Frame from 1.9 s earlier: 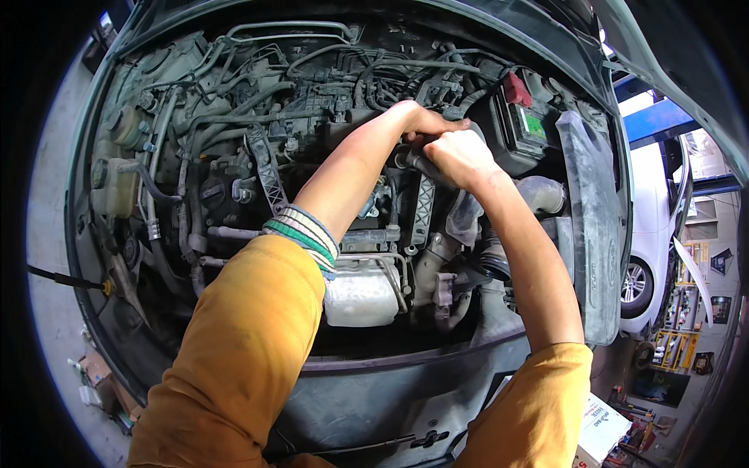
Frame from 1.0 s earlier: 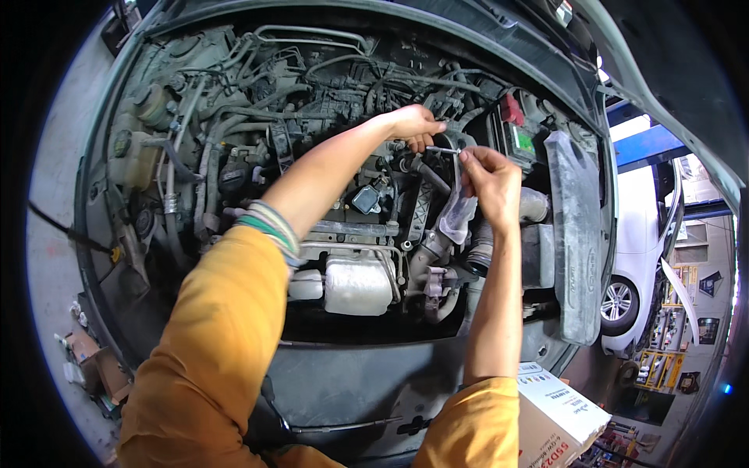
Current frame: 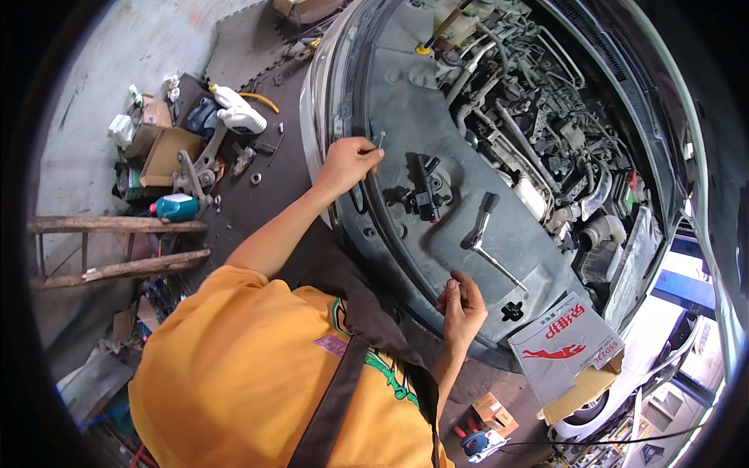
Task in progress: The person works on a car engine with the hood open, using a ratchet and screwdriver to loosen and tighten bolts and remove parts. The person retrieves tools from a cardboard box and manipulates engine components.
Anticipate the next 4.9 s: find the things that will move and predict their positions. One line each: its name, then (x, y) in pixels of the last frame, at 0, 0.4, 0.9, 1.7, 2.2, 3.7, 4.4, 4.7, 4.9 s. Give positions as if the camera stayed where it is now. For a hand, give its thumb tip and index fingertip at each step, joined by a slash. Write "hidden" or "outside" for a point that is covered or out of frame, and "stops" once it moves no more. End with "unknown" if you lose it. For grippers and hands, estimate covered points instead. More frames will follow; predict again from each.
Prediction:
small metal bolt: (382, 140) (366, 138) (366, 138) hidden hidden hidden hidden hidden hidden
left hand: (381, 152)/(374, 159) (355, 236)/(351, 238) (329, 198)/(316, 209) (521, 162)/(525, 158) (587, 193)/(591, 188) (577, 208)/(589, 201) (566, 189)/(574, 187) (557, 173)/(570, 172) (545, 173)/(559, 171)
right hand: (450, 281)/(452, 273) (520, 273)/(514, 269) (595, 173)/(597, 183) (588, 170)/(591, 174) (582, 168)/(588, 180) (595, 169)/(594, 171) (583, 170)/(586, 176) stops

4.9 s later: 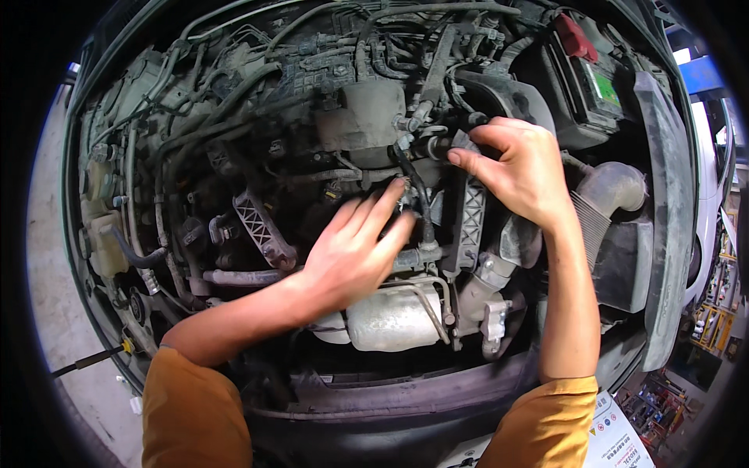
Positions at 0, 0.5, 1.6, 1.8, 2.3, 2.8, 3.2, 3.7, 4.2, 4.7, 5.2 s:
short gray rubber hose: (460, 144) (461, 141) (453, 149) (448, 145) (443, 147) (462, 153) (472, 160) (472, 160) (474, 169) (471, 172) (471, 165)
left hand: (382, 245)/(402, 216) (377, 266)/(383, 239) (393, 263)/(389, 244) (389, 257)/(385, 243) (371, 257)/(367, 252) (376, 250)/(373, 243) (384, 252)/(378, 240) (441, 165)/(441, 136) (432, 165)/(449, 147) (433, 177)/(446, 154) (434, 170)/(447, 148)
right hand: (456, 157)/(477, 140) (465, 155)/(486, 140) (463, 162)/(473, 140) (460, 159)/(477, 140) (440, 161)/(467, 149) (463, 165)/(470, 138) (481, 123)/(493, 100) (440, 105)/(465, 113) (436, 90)/(469, 105) (442, 83)/(473, 100) (438, 82)/(469, 91)

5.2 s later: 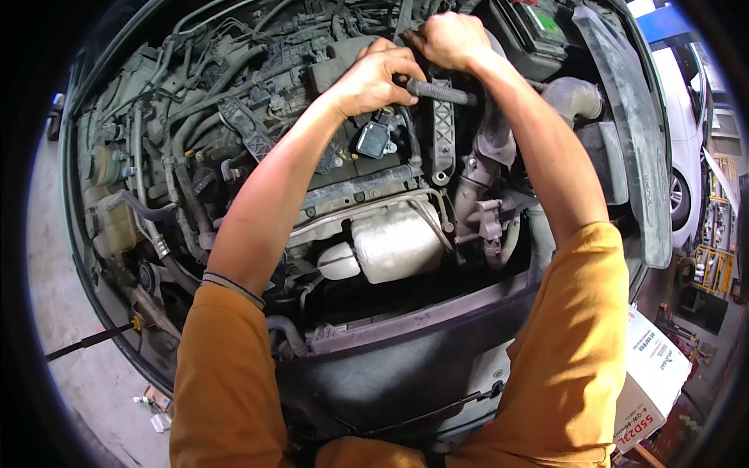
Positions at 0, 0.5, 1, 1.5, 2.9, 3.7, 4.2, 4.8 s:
gray lattice bracket: (444, 135) (444, 130) (448, 121) (445, 116) (445, 115) (441, 92) (438, 98) (431, 104)
short gray rubber hose: (442, 92) (438, 76) (438, 76) (438, 76) (440, 77) (443, 71) (459, 87) (456, 84)
left hand: (412, 102)/(420, 83) (454, 171)/(425, 139) (464, 167)/(449, 141) (463, 160)/(450, 137) (446, 96)/(425, 69) (439, 80)/(427, 63) (439, 78)/(440, 67) (435, 69)/(433, 66)
right hand: (406, 36)/(432, 42) (399, 41)/(425, 44) (399, 38)/(427, 44) (401, 32)/(424, 41) outside/(422, 4) (434, 91)/(464, 97) (423, 107)/(443, 117) (427, 133)/(437, 129)

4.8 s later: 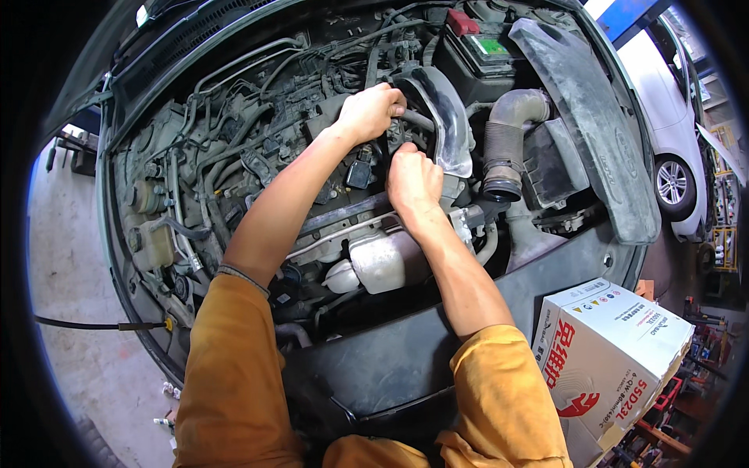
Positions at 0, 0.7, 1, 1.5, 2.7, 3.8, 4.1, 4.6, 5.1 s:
gray lattice bracket: (398, 139) (415, 136) (417, 138) (413, 142) (413, 150) (406, 147) stops
left hand: (401, 110)/(400, 108) (411, 106)/(395, 103) (406, 110)/(393, 105) (298, 181)/(299, 173) (351, 94)/(342, 94) (339, 106)/(334, 100) (298, 171)/(299, 153) (295, 449)/(291, 433) (380, 463)/(382, 458)
right hand: (401, 164)/(409, 159) (414, 159)/(435, 163) (415, 160)/(441, 176) (414, 166)/(440, 172) (390, 125)/(394, 115) (351, 79)/(362, 74) (330, 385)/(324, 376) (470, 443)/(472, 433) outside

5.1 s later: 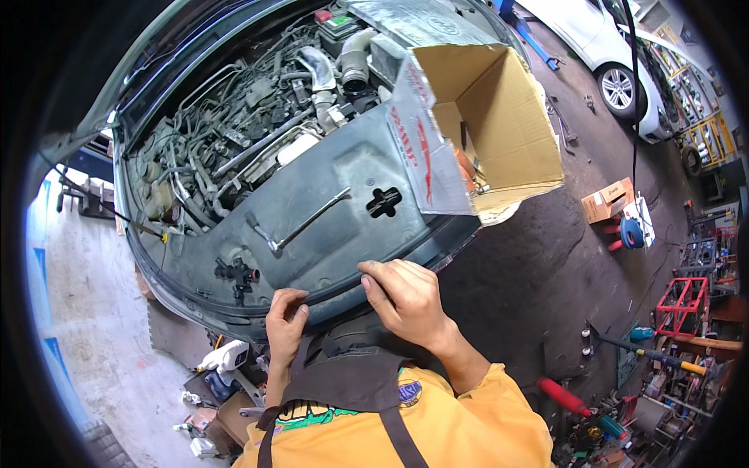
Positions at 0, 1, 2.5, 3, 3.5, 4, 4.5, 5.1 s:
red-handled screwdriver: (467, 164) (444, 162) (521, 53) (417, 58) (320, 167) (310, 105) (308, 92) (307, 97)
left hand: (304, 306)/(303, 297) (347, 302)/(347, 292) (284, 203)/(298, 197) (323, 204)/(350, 184) (317, 215)/(324, 199) (277, 114)/(276, 105) (283, 112)/(281, 106) (286, 115)/(283, 114)
right hand: (368, 280)/(369, 267) (458, 177)/(464, 172) (506, 52)/(528, 55) (391, 70)/(408, 83) (309, 179)/(309, 176) (306, 110)/(310, 102) (304, 93)/(307, 90) (301, 91)/(308, 92)

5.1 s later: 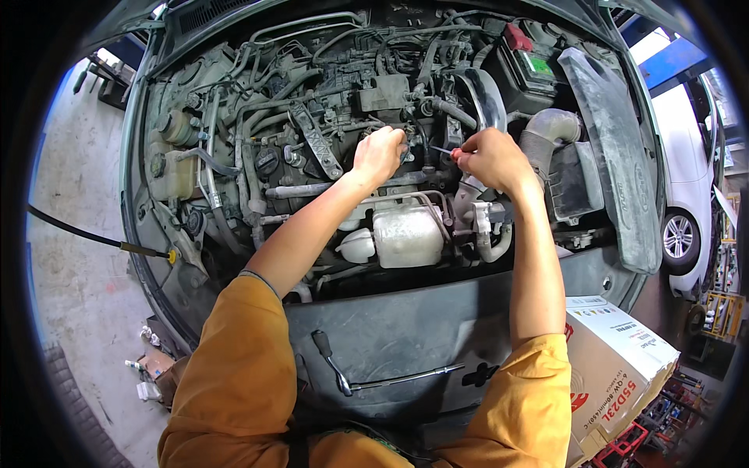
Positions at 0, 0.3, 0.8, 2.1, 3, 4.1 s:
red-handled screwdriver: (453, 153) (460, 160) (459, 169) (467, 171) (433, 129) (434, 126)
small light-gray connector: hidden hidden hidden (411, 105) (374, 96) (373, 100)
left hand: (404, 149)/(400, 142) (407, 136)/(404, 129) (416, 125)/(419, 120) (402, 102)/(401, 105) (370, 85)/(375, 90) (370, 100)/(368, 90)
right hand: (460, 155)/(464, 156) (468, 167)/(469, 164) (468, 183)/(470, 175) (471, 195)/(476, 178) (436, 130)/(442, 134) (436, 123)/(445, 128)

